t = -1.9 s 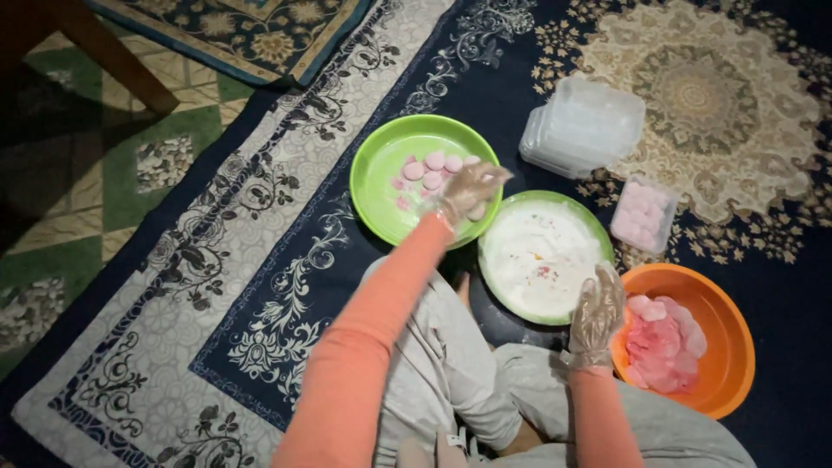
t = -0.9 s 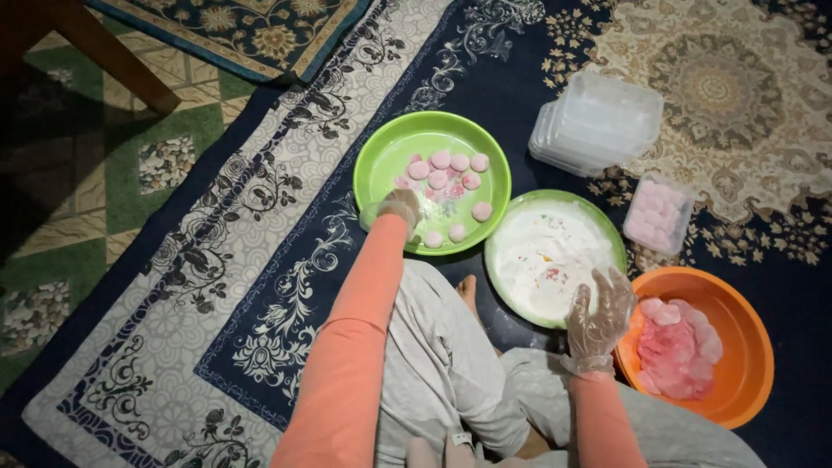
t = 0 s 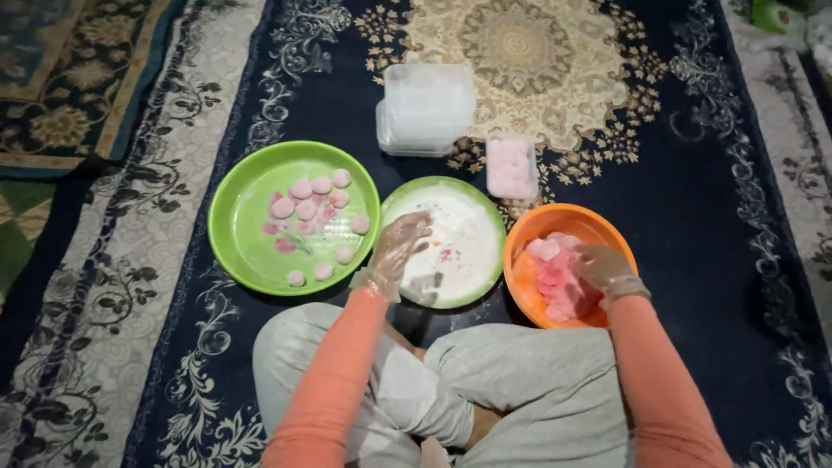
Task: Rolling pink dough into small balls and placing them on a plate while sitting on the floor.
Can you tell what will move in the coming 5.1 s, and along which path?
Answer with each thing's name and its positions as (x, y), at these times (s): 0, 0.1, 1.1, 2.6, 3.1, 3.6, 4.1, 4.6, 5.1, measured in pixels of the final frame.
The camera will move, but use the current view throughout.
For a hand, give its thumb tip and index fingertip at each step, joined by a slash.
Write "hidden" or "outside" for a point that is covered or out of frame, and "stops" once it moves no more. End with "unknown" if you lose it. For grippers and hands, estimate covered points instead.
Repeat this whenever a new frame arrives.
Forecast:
stretchy piece of pink dough: hidden hidden hidden hidden hidden hidden (578, 268) (534, 272) (473, 274)
left hand: (426, 226)/(425, 215) (428, 227)/(428, 215) (433, 229)/(434, 221) (443, 229)/(444, 220) (446, 233)/(445, 223) (450, 234)/(451, 224) (527, 277)/(530, 258) (531, 277)/(530, 258) (481, 274)/(475, 258)
right hand: (574, 265)/(577, 244) (570, 272)/(567, 252) (550, 311)/(545, 291) (559, 292)/(565, 296) (571, 308)/(574, 289) (571, 311)/(562, 301) (568, 291)/(563, 278) (547, 315)/(545, 253) (463, 280)/(470, 265)

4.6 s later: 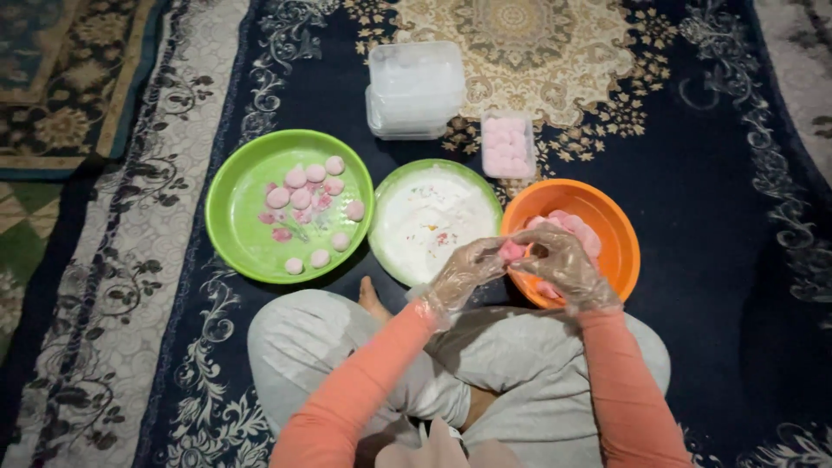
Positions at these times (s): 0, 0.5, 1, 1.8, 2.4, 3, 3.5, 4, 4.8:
stretchy piece of pink dough: (512, 251) (452, 255) (458, 259) (460, 236) (449, 252) (469, 254) (469, 241) (449, 249) (462, 257)
left hand: (509, 255)/(510, 238) (458, 255)/(454, 240) (453, 250)/(453, 260) (444, 250)/(452, 244) (452, 258)/(447, 245) (457, 261)/(456, 255) (445, 252)/(451, 248) (454, 259)/(451, 245) (459, 260)/(457, 253)
right hand: (525, 293)/(522, 232) (443, 262)/(449, 247) (452, 252)/(454, 258) (480, 250)/(474, 229) (446, 269)/(457, 234) (496, 229)/(493, 236) (498, 244)/(497, 234) (447, 262)/(460, 235) (476, 240)/(482, 246)

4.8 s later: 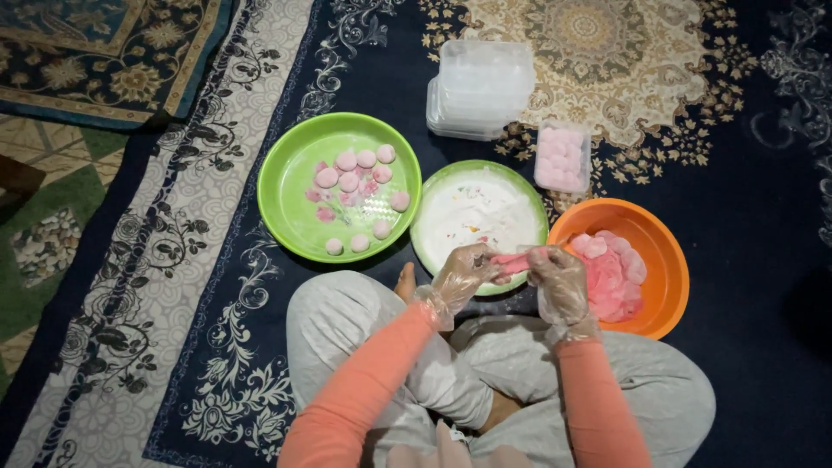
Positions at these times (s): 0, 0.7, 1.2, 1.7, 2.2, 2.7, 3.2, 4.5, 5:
stretchy piece of pink dough: (514, 263) (521, 246) (507, 253) (509, 260) (518, 251) (516, 242) (505, 253) stops
left hand: (511, 265)/(510, 258) (503, 255)/(503, 246) (513, 264)/(508, 245) (503, 253)/(503, 257) (489, 246)/(497, 245) (495, 250)/(496, 243) (509, 259)/(505, 243) (481, 242)/(483, 247) (504, 253)/(507, 248)
right hand: (530, 248)/(535, 255) (541, 252)/(540, 233) (505, 265)/(538, 227) (501, 272)/(514, 255) (555, 245)/(560, 248) (537, 259)/(538, 235) (502, 268)/(528, 231) (551, 249)/(552, 246) (520, 261)/(515, 242)

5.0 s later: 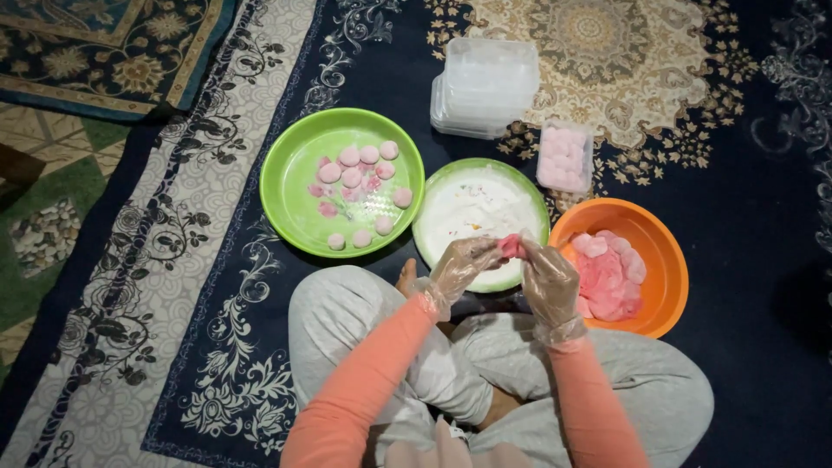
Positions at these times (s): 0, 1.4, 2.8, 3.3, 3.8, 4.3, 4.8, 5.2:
left hand: (507, 249)/(510, 244) (489, 241)/(494, 245) (496, 242)/(497, 247) (483, 236)/(488, 243) (495, 243)/(498, 240) (517, 265)/(514, 244) (498, 252)/(498, 248) (495, 242)/(495, 244)
right hand: (523, 257)/(518, 238) (555, 246)/(559, 248) (514, 258)/(518, 252) (546, 241)/(550, 252) (530, 254)/(533, 235) (498, 260)/(532, 228) (496, 265)/(506, 251) (521, 255)/(527, 253)

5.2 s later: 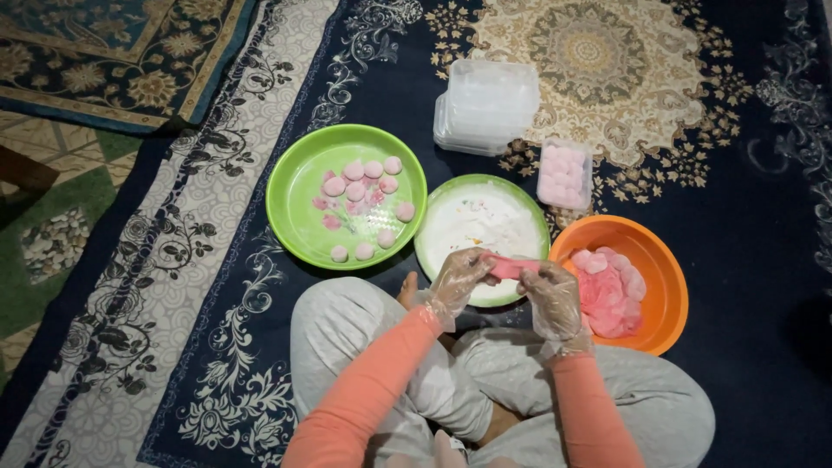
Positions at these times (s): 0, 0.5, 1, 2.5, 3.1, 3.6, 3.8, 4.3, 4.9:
left hand: (496, 257)/(497, 260) (486, 251)/(490, 255) (497, 260)/(495, 255) (501, 263)/(500, 267) (486, 251)/(491, 260) (496, 258)/(500, 267) (511, 266)/(516, 264) (517, 275)/(515, 265) (503, 259)/(504, 268)
right hand: (522, 271)/(528, 269) (546, 261)/(547, 267) (519, 272)/(532, 253) (522, 270)/(526, 267) (546, 262)/(546, 255) (542, 271)/(552, 248) (533, 265)/(548, 251) (506, 275)/(534, 251) (507, 276)/(514, 269)

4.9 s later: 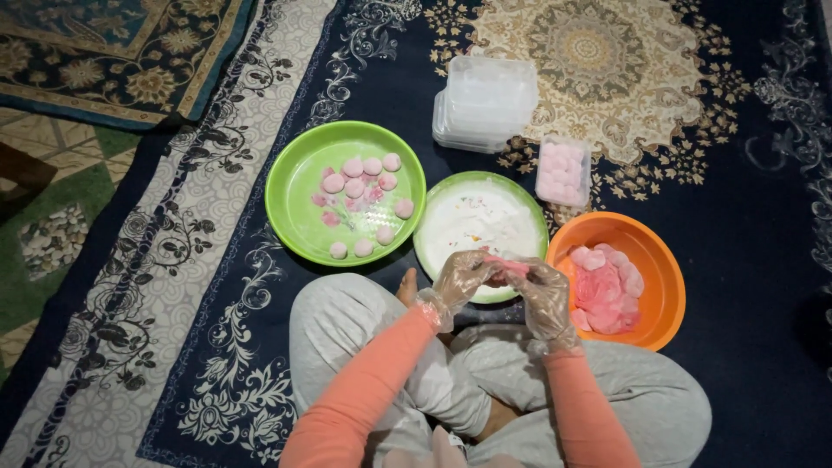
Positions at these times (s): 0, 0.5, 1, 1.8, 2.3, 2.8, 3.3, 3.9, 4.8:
left hand: (502, 255)/(503, 264) (500, 254)/(497, 262) (485, 245)/(487, 255) (508, 257)/(511, 249) (497, 260)/(501, 253) (498, 255)/(499, 261) (484, 246)/(493, 256) (498, 254)/(503, 251) (507, 271)/(508, 269)
right hand: (506, 271)/(513, 264) (535, 259)/(538, 262) (561, 251)/(561, 261) (523, 270)/(517, 252) (495, 276)/(511, 249) (515, 268)/(524, 256) (540, 258)/(542, 249) (539, 268)/(554, 240) (493, 278)/(498, 259)

